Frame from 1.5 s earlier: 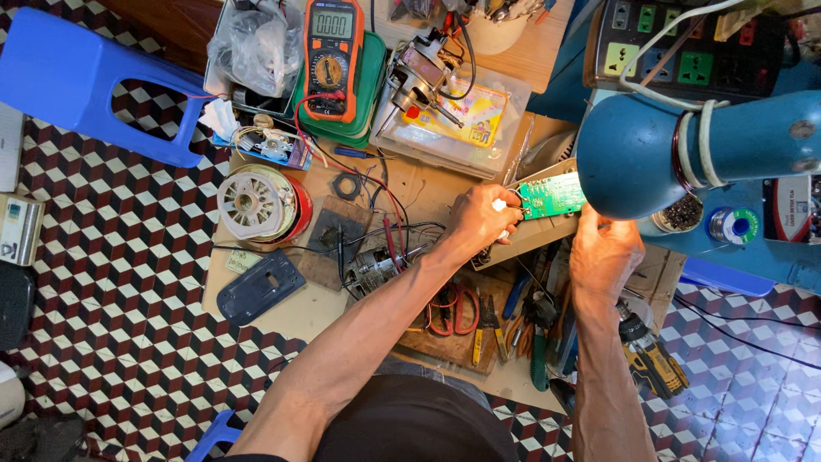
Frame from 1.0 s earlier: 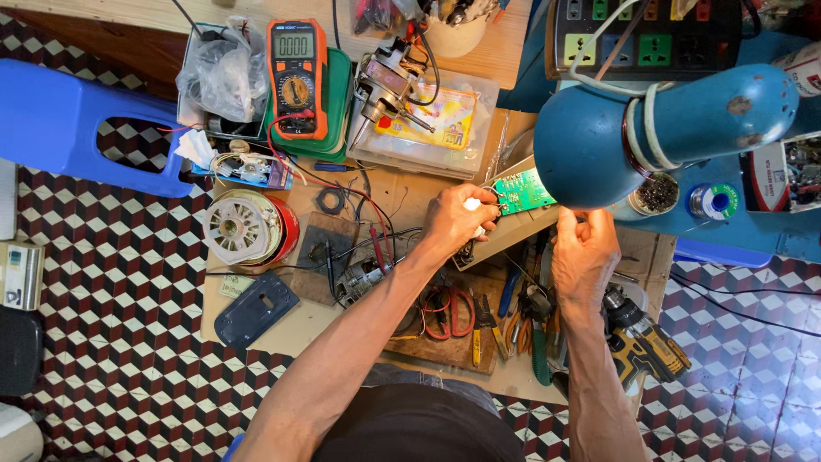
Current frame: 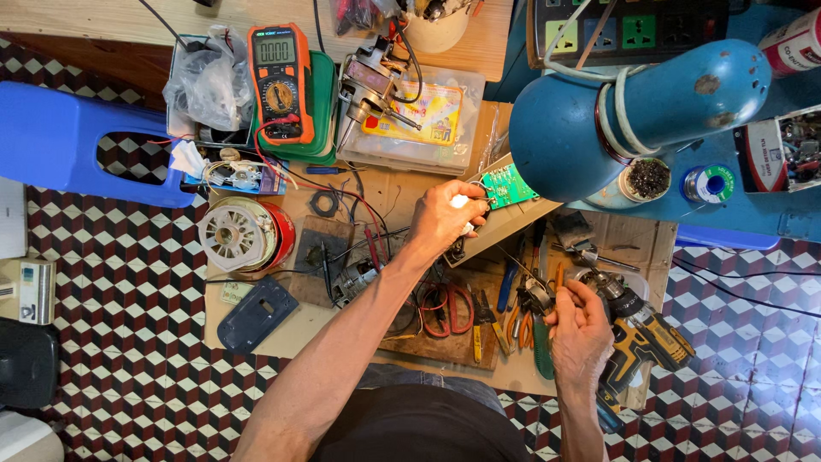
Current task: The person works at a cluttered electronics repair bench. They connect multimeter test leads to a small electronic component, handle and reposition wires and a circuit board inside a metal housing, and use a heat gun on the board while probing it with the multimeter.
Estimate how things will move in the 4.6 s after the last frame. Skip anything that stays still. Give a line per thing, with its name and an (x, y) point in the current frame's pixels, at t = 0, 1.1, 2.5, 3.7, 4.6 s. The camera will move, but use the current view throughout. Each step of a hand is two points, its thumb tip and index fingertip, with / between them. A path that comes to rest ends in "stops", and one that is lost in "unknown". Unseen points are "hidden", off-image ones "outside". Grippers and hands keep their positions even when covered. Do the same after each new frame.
green circuit board: (508, 186) (514, 185) (523, 178) (510, 175) (513, 182)
beige metal housing: (498, 219) (502, 219) (493, 202) (482, 198) (491, 207)
left hand: (484, 205)/(483, 196) (484, 211)/(485, 205) (476, 226)/(471, 213) (461, 224)/(450, 215) (478, 215)/(474, 210)
right hand: (562, 295)/(567, 283) (562, 293)/(564, 280) (537, 192)/(525, 200) (513, 194)/(507, 204) (514, 197)/(513, 213)

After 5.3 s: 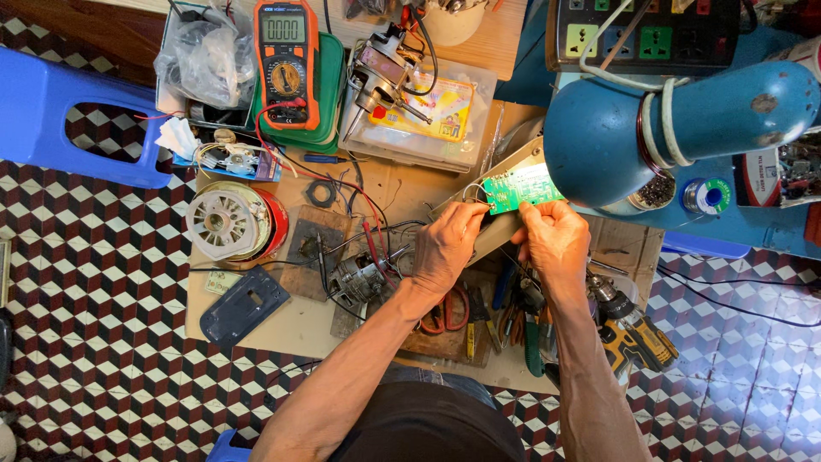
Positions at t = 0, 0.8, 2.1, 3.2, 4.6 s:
green circuit board: (522, 187) (521, 188) (523, 187) (523, 188) (502, 209)
beige metal housing: (500, 214) (498, 211) (500, 209) (501, 211) (508, 234)
left hand: (480, 216)/(481, 207) (482, 220)/(483, 210) (479, 214)/(480, 218) (480, 217)/(482, 221) (477, 232)/(476, 233)
right hand: (523, 204)/(523, 217) (508, 219)/(510, 203) (504, 234)/(494, 206) (513, 231)/(504, 206) (709, 356)/(717, 349)

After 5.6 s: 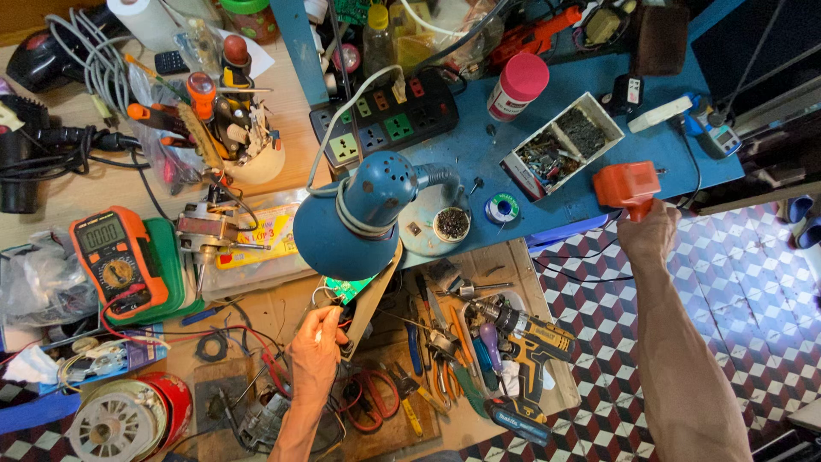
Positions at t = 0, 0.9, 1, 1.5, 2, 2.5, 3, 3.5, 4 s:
green circuit board: (349, 285) (349, 283) (347, 283) (349, 280) (350, 275) (349, 276) (350, 273) (350, 270) (352, 267)
orange soldering gun: (629, 187) (610, 180) (607, 183) stops
small round flux tin: (452, 223) (452, 223) (452, 223) (452, 223) (452, 223) (452, 223) (452, 223) (452, 223) (438, 236)
right hand: (626, 219)/(644, 201) (605, 212)/(638, 192) (609, 220)/(644, 194) (457, 284)/(457, 281) (538, 246)/(516, 241) (535, 280)/(562, 266) (434, 268)/(450, 245) (455, 257)/(457, 248) (423, 251)/(458, 222)

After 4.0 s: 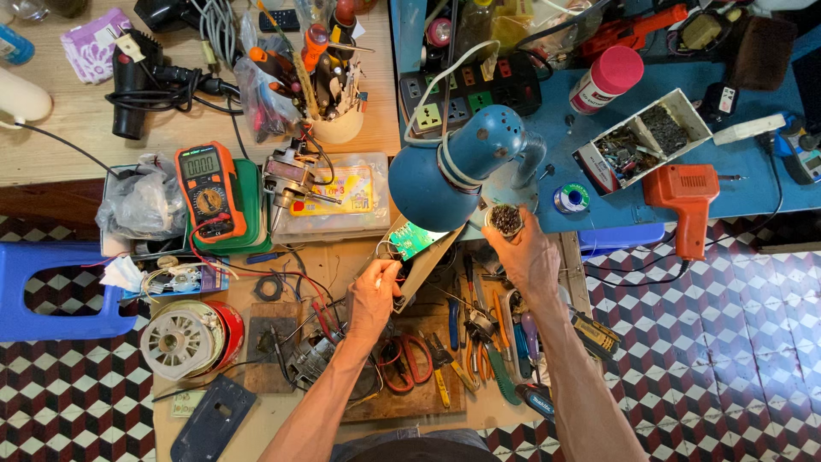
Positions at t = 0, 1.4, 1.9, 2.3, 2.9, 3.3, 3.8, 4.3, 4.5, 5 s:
small round flux tin: (504, 221) (487, 220) stops
right hand: (487, 233)/(524, 211) (501, 225)/(511, 203) (498, 255)/(493, 244) (508, 243)/(507, 236) (516, 219)/(506, 206) (521, 218)/(516, 213) (508, 204)/(514, 204) (490, 205)/(490, 185) (491, 210)/(493, 186) (573, 225)/(564, 225)

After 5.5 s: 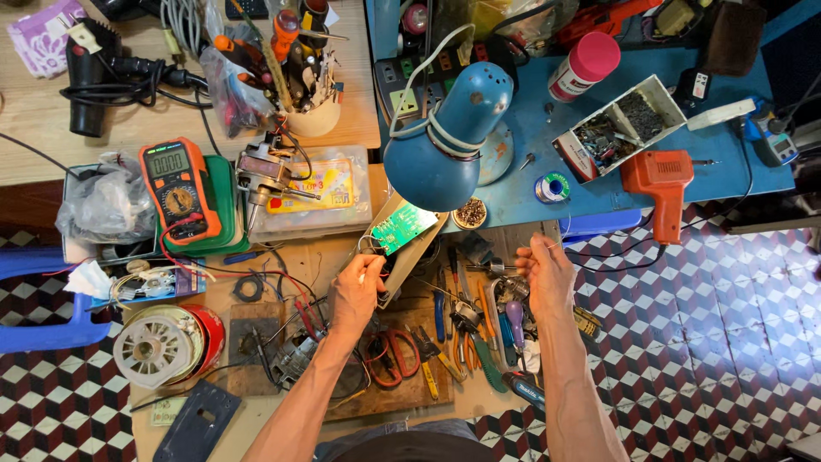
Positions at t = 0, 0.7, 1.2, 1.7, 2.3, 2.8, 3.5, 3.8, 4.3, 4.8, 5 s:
blue and green solder spool: (553, 189) (556, 164) stops
right hand: (538, 241)/(533, 237) (551, 190)/(561, 180) (514, 148)/(507, 161) (492, 181)/(492, 187) (476, 194)/(478, 204) (502, 161)/(498, 173) (474, 207)/(468, 215) (479, 195)/(471, 202) (476, 193)/(474, 190) stops

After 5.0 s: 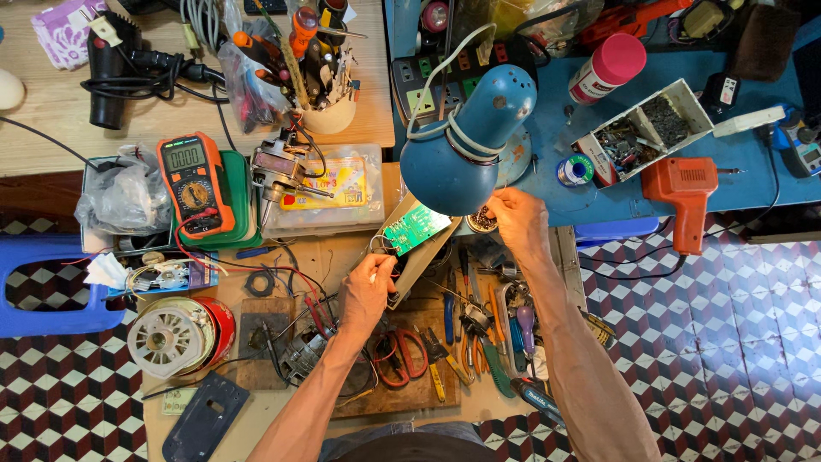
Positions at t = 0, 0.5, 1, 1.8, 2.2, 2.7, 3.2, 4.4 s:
orange soldering gun: (682, 187) (682, 187) (682, 187) (678, 184) (672, 274) (548, 260) (542, 263) (545, 271)
right hand: (488, 196)/(487, 195) (492, 198)/(492, 200) (501, 208)/(501, 206) (667, 220)/(710, 199) (613, 271)/(623, 264) (511, 272)/(529, 255) (508, 275)/(520, 264) (508, 286)/(518, 275)

